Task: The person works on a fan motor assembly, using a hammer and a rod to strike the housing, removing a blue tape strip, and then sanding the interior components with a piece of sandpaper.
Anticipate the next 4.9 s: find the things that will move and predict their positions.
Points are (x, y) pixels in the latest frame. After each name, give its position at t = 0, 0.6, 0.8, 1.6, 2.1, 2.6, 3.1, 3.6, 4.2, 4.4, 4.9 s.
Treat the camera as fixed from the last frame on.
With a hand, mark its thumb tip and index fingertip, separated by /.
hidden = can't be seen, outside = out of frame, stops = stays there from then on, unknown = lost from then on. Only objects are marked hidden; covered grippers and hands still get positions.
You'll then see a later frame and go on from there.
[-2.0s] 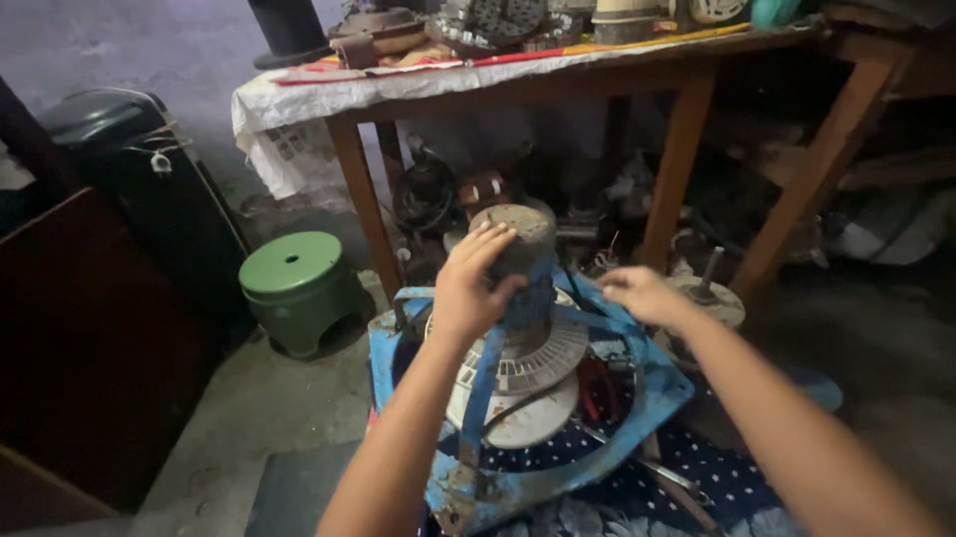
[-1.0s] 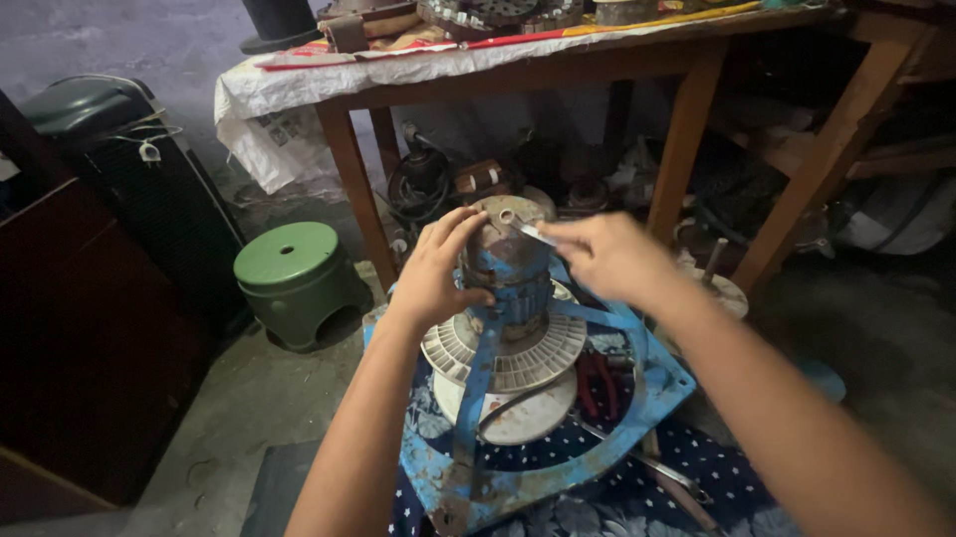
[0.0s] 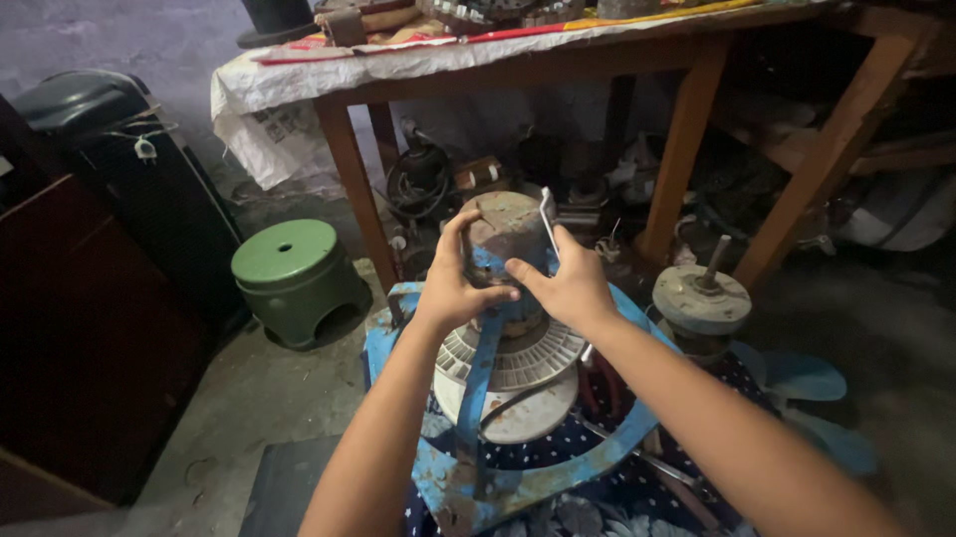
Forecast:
large steel ring spanner: (554, 239) (566, 237) (575, 226) (551, 138) (543, 197) (523, 186) (517, 183) (522, 186) (523, 188) (518, 186) (551, 224)
left hand: (517, 297)/(476, 213) (518, 299)/(476, 219) (493, 300)/(479, 216) (496, 302)/(462, 200) (510, 263)/(472, 203) (514, 270)/(472, 194) (475, 249)/(467, 193) (490, 280)/(461, 197) (495, 304)/(474, 207) stops
right hand: (506, 265)/(535, 239) (532, 249)/(539, 227) (573, 251)/(564, 231) (584, 190)/(553, 163) (512, 252)/(528, 218) (516, 258)/(517, 214) (521, 252)/(519, 206) (505, 255)/(529, 190) (504, 274)/(522, 194) (504, 266)/(517, 194) (534, 267)/(542, 189)

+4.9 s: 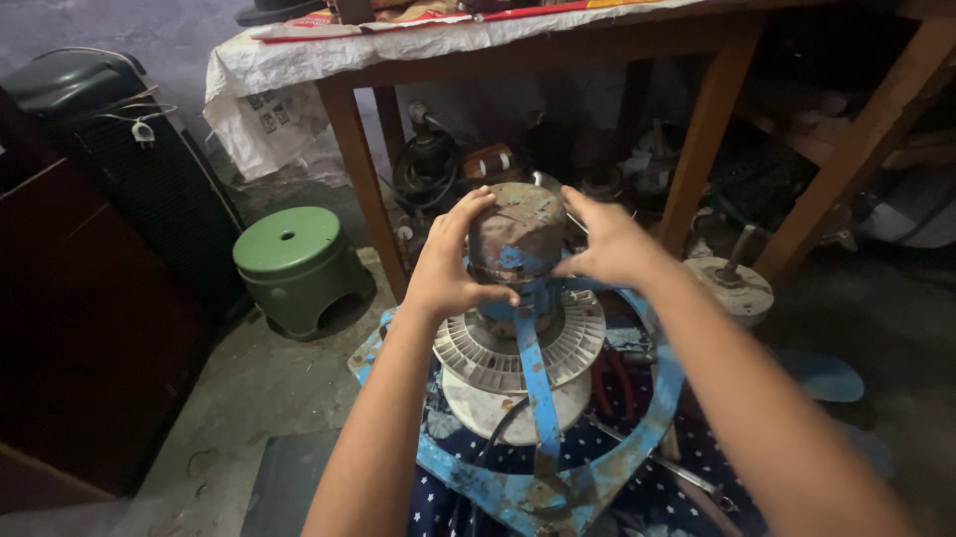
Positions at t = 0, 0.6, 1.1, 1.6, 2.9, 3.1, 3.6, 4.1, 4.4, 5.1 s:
large steel ring spanner: (574, 219) (599, 152) (599, 186) (579, 222) (764, 385) (798, 415) (778, 418) stops
brown piece of sandpaper: (707, 506) (707, 506) (707, 506) (707, 506) (707, 506) (707, 506) (706, 464) (706, 420) (548, 334) (517, 357)
left hand: (516, 306)/(492, 196) (516, 305)/(469, 187) (524, 287)/(476, 187) (527, 259)/(488, 182) (521, 293)/(484, 195) (522, 292)/(485, 195) (520, 294)/(484, 197) (520, 292)/(482, 195) (515, 291)/(479, 197) (513, 297)/(477, 198)
right hand: (555, 265)/(565, 181) (609, 158)/(601, 211) (592, 190)/(589, 202) (541, 246)/(549, 202) (730, 382)/(729, 375) (695, 399)/(687, 382) (712, 490)/(689, 459) (742, 439)/(724, 436) (573, 354)/(538, 304) (537, 366)/(517, 369)

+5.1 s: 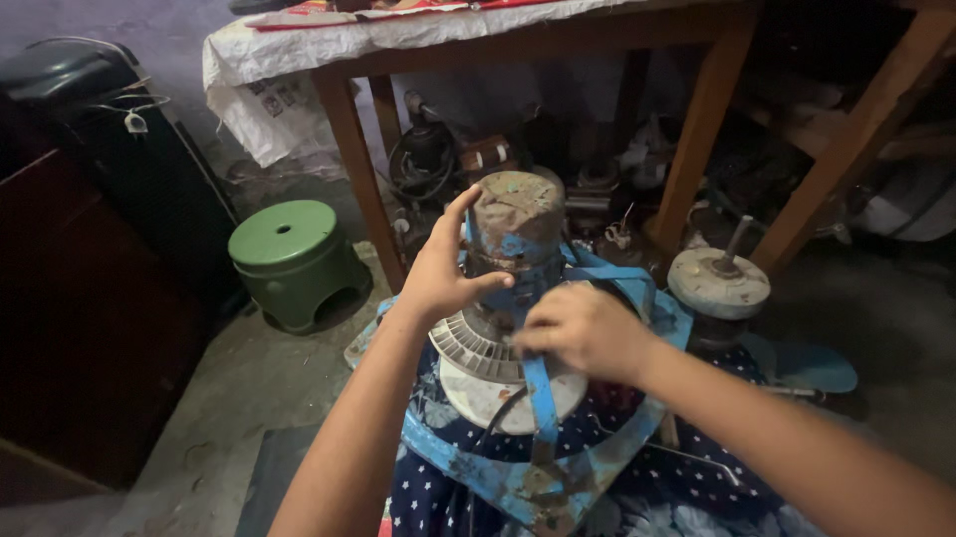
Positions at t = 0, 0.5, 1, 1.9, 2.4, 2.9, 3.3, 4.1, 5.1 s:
brown piece of sandpaper: (515, 343) (519, 336) (544, 327) (515, 392) (523, 400) (521, 401) (532, 333) (532, 330) (557, 349)
left hand: (511, 285)/(474, 185) (510, 283)/(475, 184) (512, 283)/(473, 186) (502, 294)/(482, 186) (529, 288)/(479, 184) (527, 274)/(475, 187) (529, 285)/(481, 184) (529, 290)/(481, 186) (518, 282)/(478, 184)
right hand: (535, 353)/(515, 357) (545, 348)/(516, 357) (558, 333)/(541, 342) (544, 385)/(519, 382) (550, 399)/(525, 398) (548, 403)/(529, 395) (544, 335)/(534, 332) (545, 334)/(534, 330) (562, 338)/(551, 332)

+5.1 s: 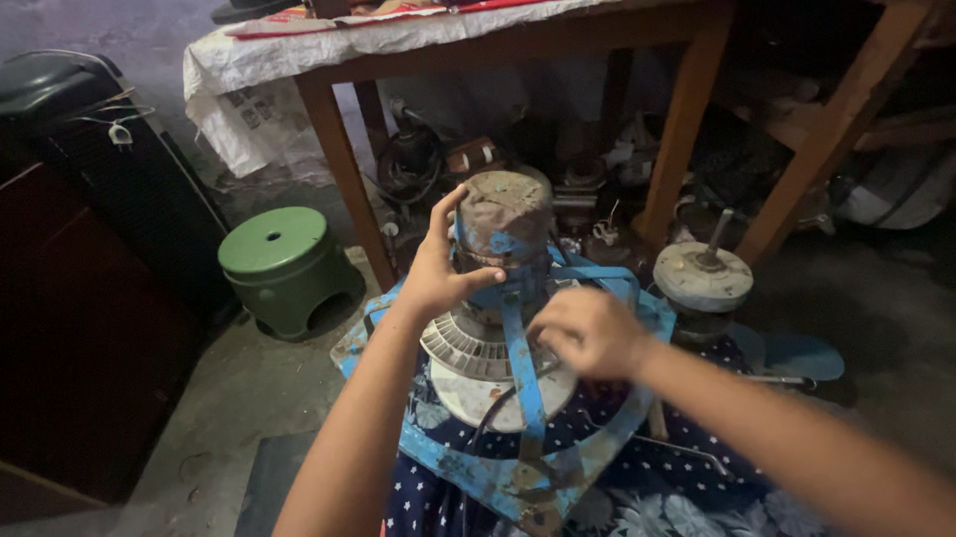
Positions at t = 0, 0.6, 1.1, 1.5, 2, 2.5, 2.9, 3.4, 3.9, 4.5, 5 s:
brown piece of sandpaper: (541, 346) (606, 366) (581, 404) (551, 413) (512, 424) stops
hammer with pale wooden handle: (657, 419) (657, 419) (657, 419) (657, 419) (658, 416) (673, 375) (725, 360) (663, 175) (621, 138) (560, 62) (569, 115)
left hand: (504, 281)/(462, 185) (506, 280)/(465, 184) (534, 260)/(466, 177) (531, 252)/(478, 182) (526, 254)/(470, 182) (489, 294)/(470, 181) (492, 294)/(473, 181) (528, 243)/(476, 183) (506, 291)/(474, 182) (505, 283)/(466, 173) (500, 282)/(460, 171)
right hand: (549, 335)/(537, 329) (601, 343)/(587, 339) (612, 395)/(579, 384) (697, 358)/(704, 361) (667, 417)/(680, 405) (680, 401)/(684, 401) (778, 368)/(781, 368) (685, 221)/(671, 219) (654, 179)/(647, 163) (627, 85)/(619, 112) (625, 148)/(625, 173)

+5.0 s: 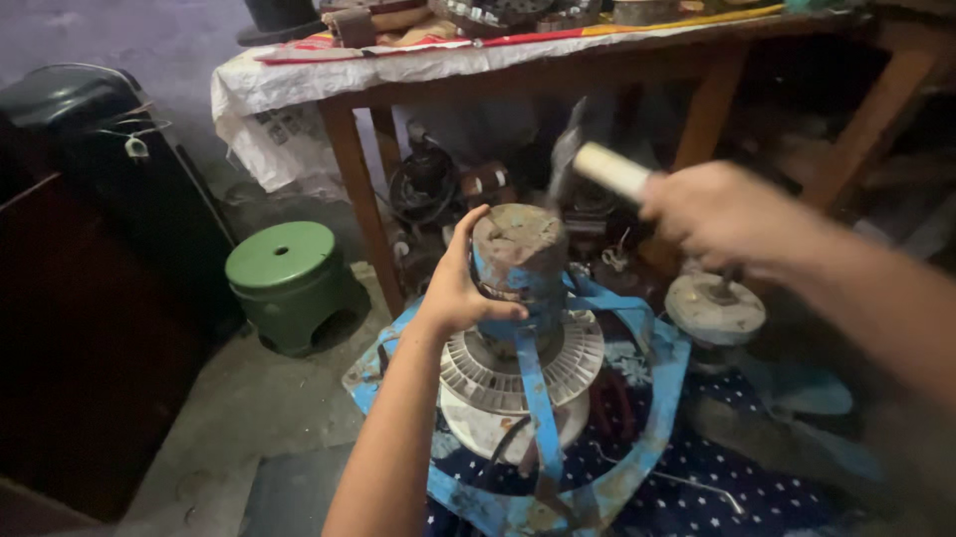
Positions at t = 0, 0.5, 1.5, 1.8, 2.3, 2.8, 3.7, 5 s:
hammer with pale wooden handle: (615, 172) (551, 187) (833, 31) (595, 228) (603, 254) (658, 173) (633, 268) (674, 350)
left hand: (527, 321)/(491, 209) (529, 320)/(490, 213) (528, 321)/(488, 213) (527, 321)/(489, 212) (529, 322)/(490, 214) (532, 322)/(493, 214) (514, 337)/(511, 223) (534, 317)/(509, 228)
right hand: (658, 197)/(656, 220) (586, 193)/(591, 205) (814, 101)/(770, 137) (633, 254)/(633, 284) (635, 262)/(639, 292) (669, 216)/(651, 239) (639, 288)/(647, 298) (681, 385)/(677, 370)

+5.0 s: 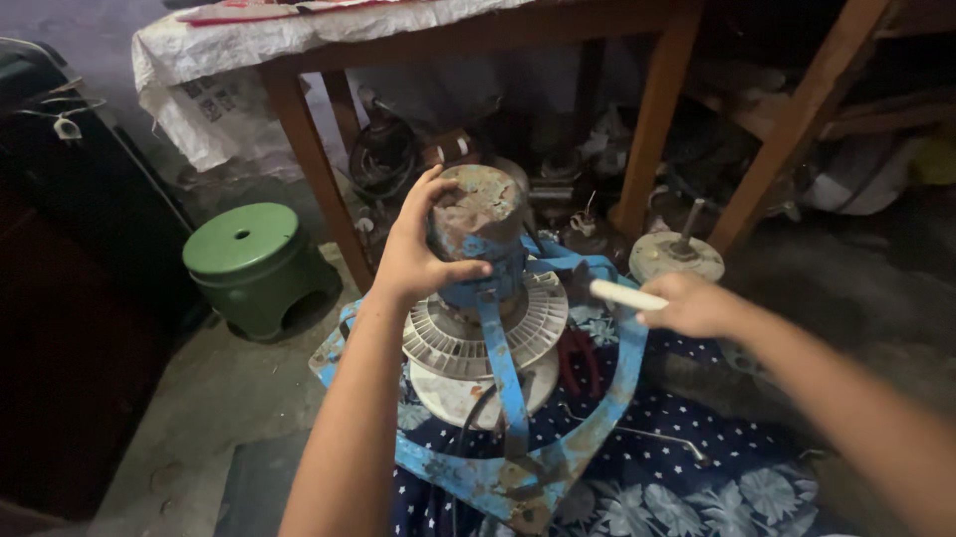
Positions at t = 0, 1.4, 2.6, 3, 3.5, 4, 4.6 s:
brown piece of sandpaper: (502, 424) hidden (489, 175) (480, 161) (484, 176) (516, 237) (503, 225)
hammer with pale wooden handle: (627, 295) hidden (570, 382) stops
left hand: (487, 275)/(454, 183) (486, 275)/(454, 184) (482, 203)/(473, 158) (496, 185)/(479, 174) (490, 188)/(471, 177) (529, 271)/(511, 256) (527, 262)/(506, 259)
right hand: (640, 331)/(636, 317) (522, 406)/(513, 388) (504, 194)/(500, 180) (508, 176)/(505, 172) (517, 168)/(511, 171) (522, 184)/(508, 188) (521, 206)/(519, 175)

